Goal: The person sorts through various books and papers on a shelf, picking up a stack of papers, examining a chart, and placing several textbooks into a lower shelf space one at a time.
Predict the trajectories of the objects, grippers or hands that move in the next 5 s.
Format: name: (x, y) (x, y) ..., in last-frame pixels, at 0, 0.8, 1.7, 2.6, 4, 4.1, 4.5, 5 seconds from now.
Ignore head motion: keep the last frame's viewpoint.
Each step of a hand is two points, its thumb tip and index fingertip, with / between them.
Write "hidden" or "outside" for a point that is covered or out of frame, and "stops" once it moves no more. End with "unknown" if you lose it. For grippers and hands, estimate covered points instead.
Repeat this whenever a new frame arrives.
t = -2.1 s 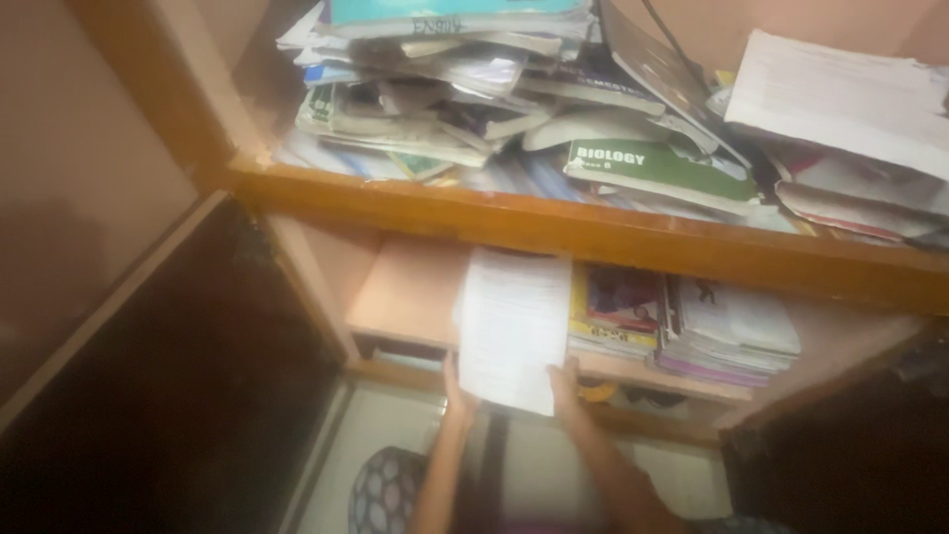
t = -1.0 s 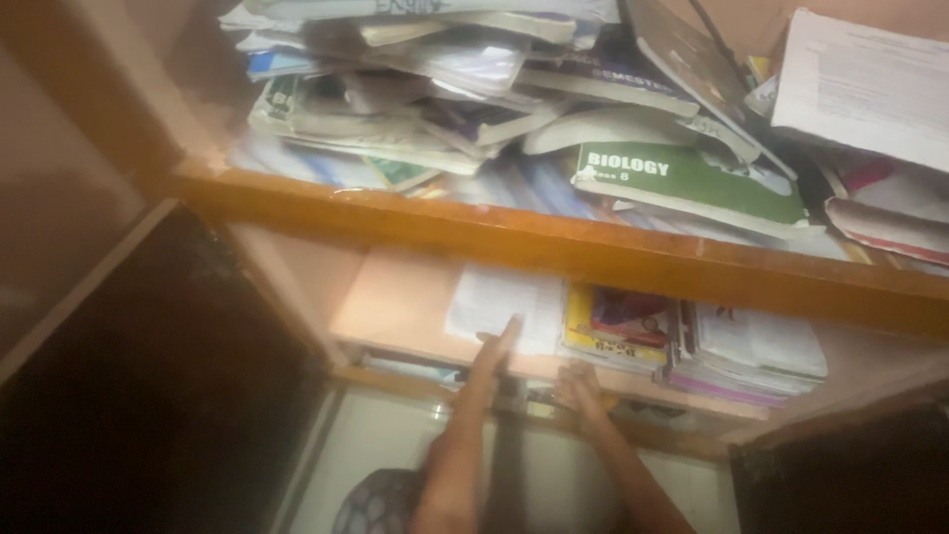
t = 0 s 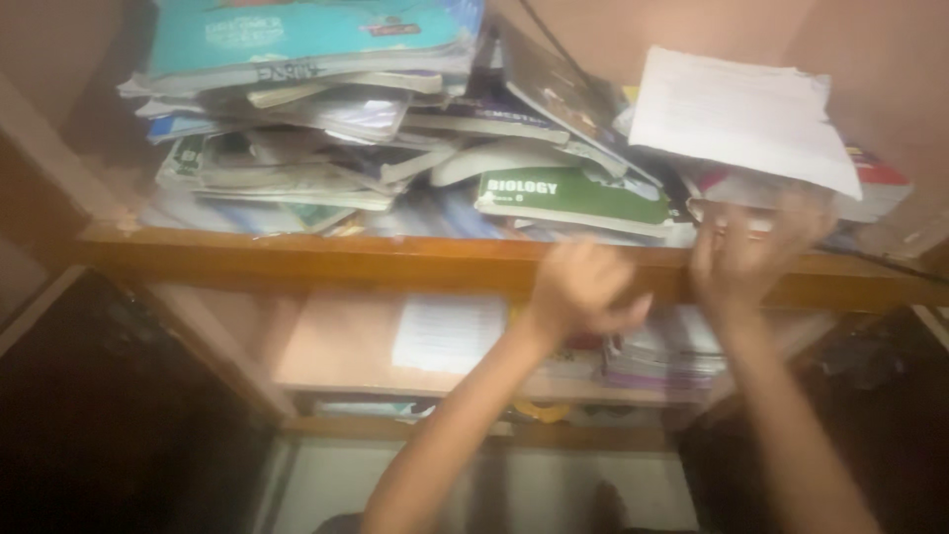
white printed papers with torn edge: (738, 119) (689, 183) (528, 360) (451, 363) (453, 332) stops
left hand: (636, 289)/(609, 278) (619, 260)/(613, 246) (452, 438)/(456, 457) (412, 404)/(419, 390) (479, 350)/(434, 351) (483, 355)/(438, 342) (551, 366)/(539, 349) (724, 187)/(666, 146)
right hand: (721, 222)/(729, 204) (698, 293)/(696, 300) (572, 426)/(583, 411) (491, 420)/(486, 408) (563, 380)/(567, 369) (566, 379)/(568, 366) (631, 328)/(633, 327) (793, 142)/(837, 140)

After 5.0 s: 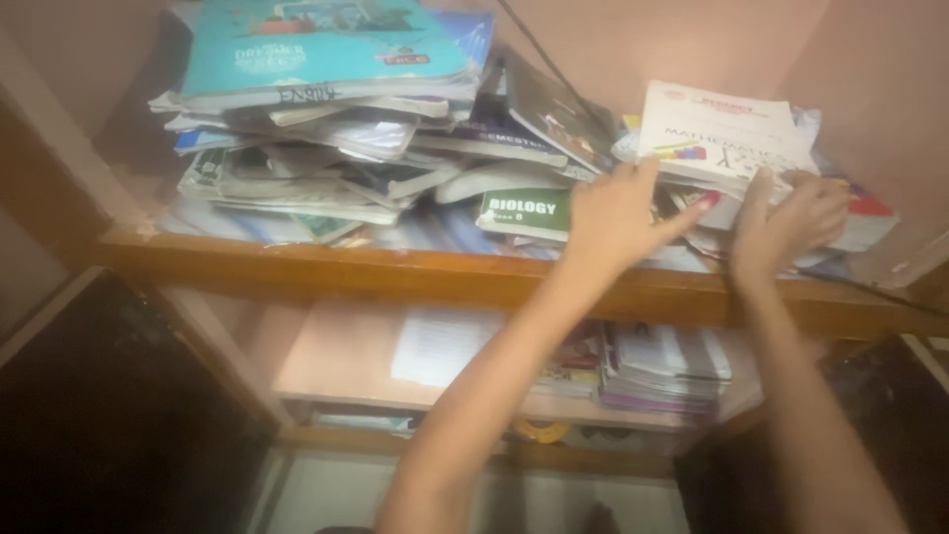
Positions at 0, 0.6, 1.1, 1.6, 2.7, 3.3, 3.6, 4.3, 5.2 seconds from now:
white Mathematics book: (724, 136) (737, 128) (721, 157) (681, 194) (495, 424) (446, 337) (448, 349) (456, 359) (450, 363)
left hand: (702, 212)/(649, 174) (708, 107)/(670, 130) (657, 162)/(657, 165) (594, 285)/(593, 291) (434, 480)/(423, 470) (402, 352)/(392, 345) (452, 363)/(416, 349) (449, 390)/(429, 363) (455, 389)/(440, 356)
right hand: (769, 173)/(810, 171) (807, 167)/(831, 186) (875, 225)/(889, 220) (825, 252)/(788, 231) (531, 425)/(542, 419) (478, 335)/(503, 317) (468, 392)/(486, 361) (458, 464)/(472, 405) (483, 413)/(479, 395)

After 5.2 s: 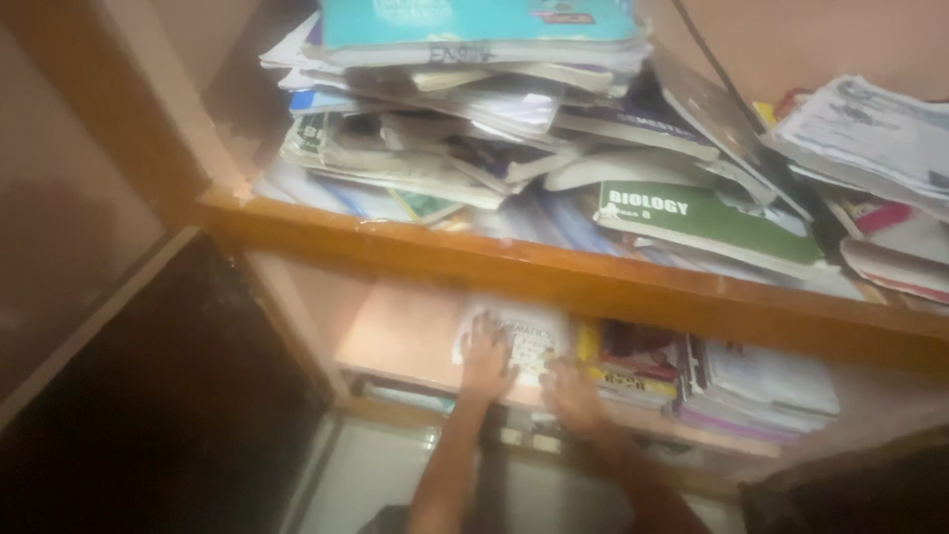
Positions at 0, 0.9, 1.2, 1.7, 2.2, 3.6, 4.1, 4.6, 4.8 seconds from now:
worn white booklet with blue print: (872, 139) (908, 119) (908, 124) (907, 171) (908, 185) (540, 401) (519, 364) (523, 337) (520, 332)
left hand: (519, 368)/(507, 332) (867, 234)/(816, 234) (875, 239)/(818, 232) (857, 212)/(819, 168) (826, 229)/(822, 207) (487, 431)/(484, 416) (440, 397)/(469, 379) (513, 346)/(512, 363) (508, 335)/(509, 334)
right hand: (546, 398)/(544, 378) (887, 180)/(892, 173) (913, 185)/(913, 186) (933, 263)/outside outside (560, 448)/(568, 445) (553, 403)/(559, 401) (574, 378)/(567, 371) (577, 383)/(564, 374)

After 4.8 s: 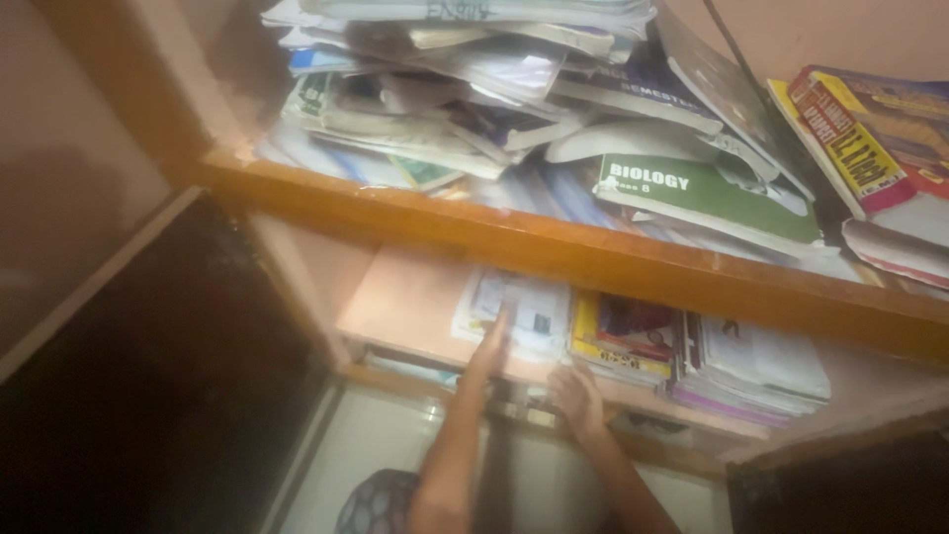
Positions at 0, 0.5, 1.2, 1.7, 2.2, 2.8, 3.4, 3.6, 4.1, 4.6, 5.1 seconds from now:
thick red and blue B.E., B.Tech entrance exam book: (882, 141) (882, 141) (882, 141) (935, 160) (921, 155) (915, 148) (933, 148) (922, 152) outside (919, 223) (912, 252)
left hand: (506, 314)/(508, 314) (583, 333)/(564, 320) (899, 283)/(910, 190) (868, 305)/(859, 193) (885, 317)/(865, 186) (893, 309)/(873, 192) (896, 165)/(921, 160) (895, 165)/(906, 155) (930, 201)/(883, 130) (894, 271)/(831, 192) (893, 316)/(820, 226)
right hand: (573, 363)/(561, 354) (647, 364)/(650, 355) (929, 245)/outside outside (866, 205)/outside (884, 177)/outside (900, 191)/outside (906, 199)/outside (917, 243)/outside (908, 298)/outside outside

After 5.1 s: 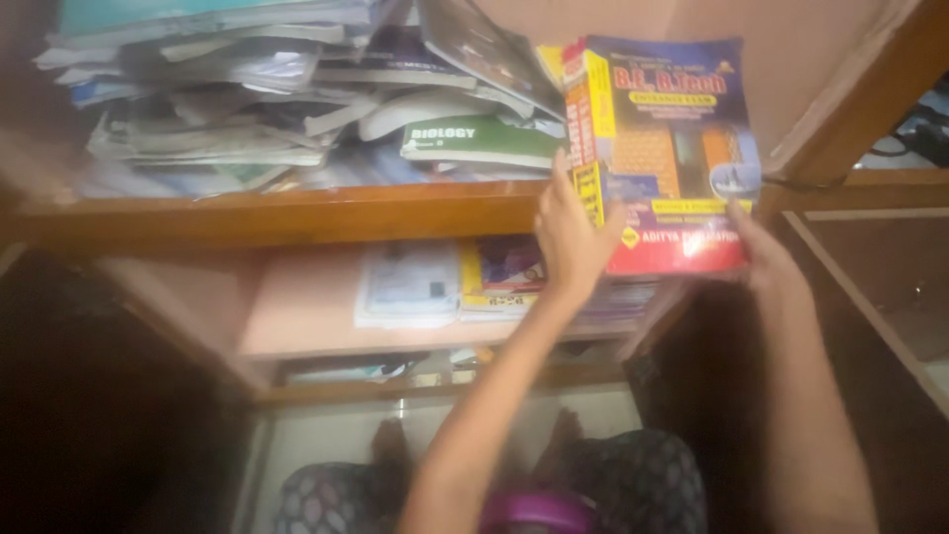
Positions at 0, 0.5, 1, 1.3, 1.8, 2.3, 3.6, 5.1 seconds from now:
thick red and blue B.E., B.Tech entrance exam book: (664, 157) (635, 254) (457, 363) (357, 348) (284, 328) (290, 320) (292, 298) (292, 298)
yellow Drawing book: (550, 62) (550, 62) (550, 62) (550, 62) (550, 62) (550, 62) (550, 62) (619, 190)
left hand: (620, 204)/(555, 153) (560, 298)/(543, 287) (411, 408)/(407, 400) (314, 381)/(304, 367) (245, 392)/(276, 370) (257, 356)/(289, 342) (390, 313)/(369, 294) (583, 320)/(565, 253)
right hand: (732, 204)/(717, 212) (666, 308)/(678, 300) (505, 381)/(510, 368) (400, 349)/(409, 350) (310, 366)/(319, 341) (398, 382)/(401, 324) (428, 352)/(419, 333) (601, 287)/(611, 279)

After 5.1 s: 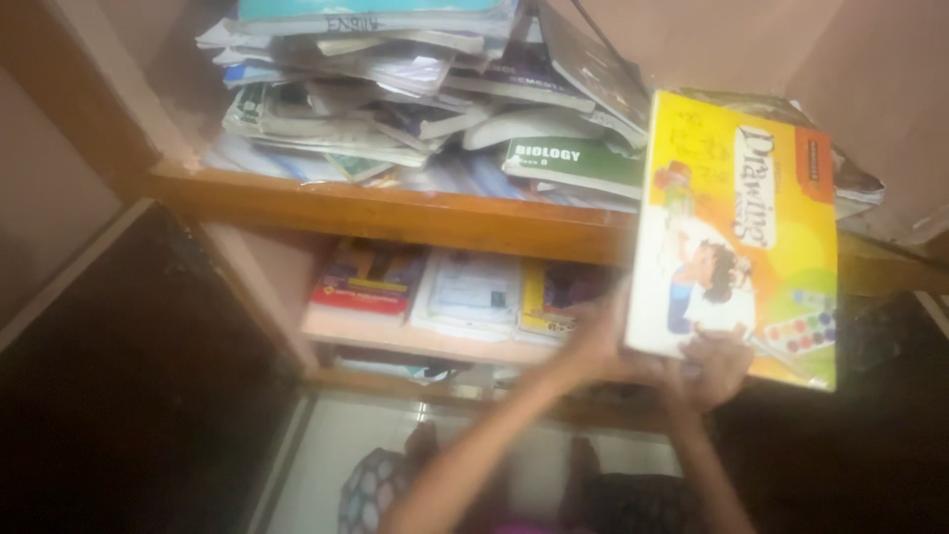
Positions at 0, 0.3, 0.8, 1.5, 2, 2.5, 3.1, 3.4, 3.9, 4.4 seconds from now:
yellow Drawing book: (735, 237) (734, 245) (678, 328) (496, 351) (457, 322) (466, 305) (465, 299) (475, 304) (474, 287) (474, 287)
left hand: (674, 365)/(659, 292) (647, 340)/(643, 323) (574, 412)/(573, 376) (437, 418)/(428, 394) (418, 354)/(431, 352) (443, 342)/(452, 335) (434, 338)/(442, 331) (459, 344)/(445, 329) (590, 330)/(570, 297) (665, 214)/(627, 208)
right hand: (686, 333)/(701, 327) (679, 379)/(715, 361) (682, 407)/(686, 401) (532, 396)/(541, 392) (476, 382)/(503, 343) (481, 364)/(489, 349) (482, 341)/(503, 294) (492, 343)/(500, 317) (693, 209)/(745, 163) (724, 187)/(781, 159)

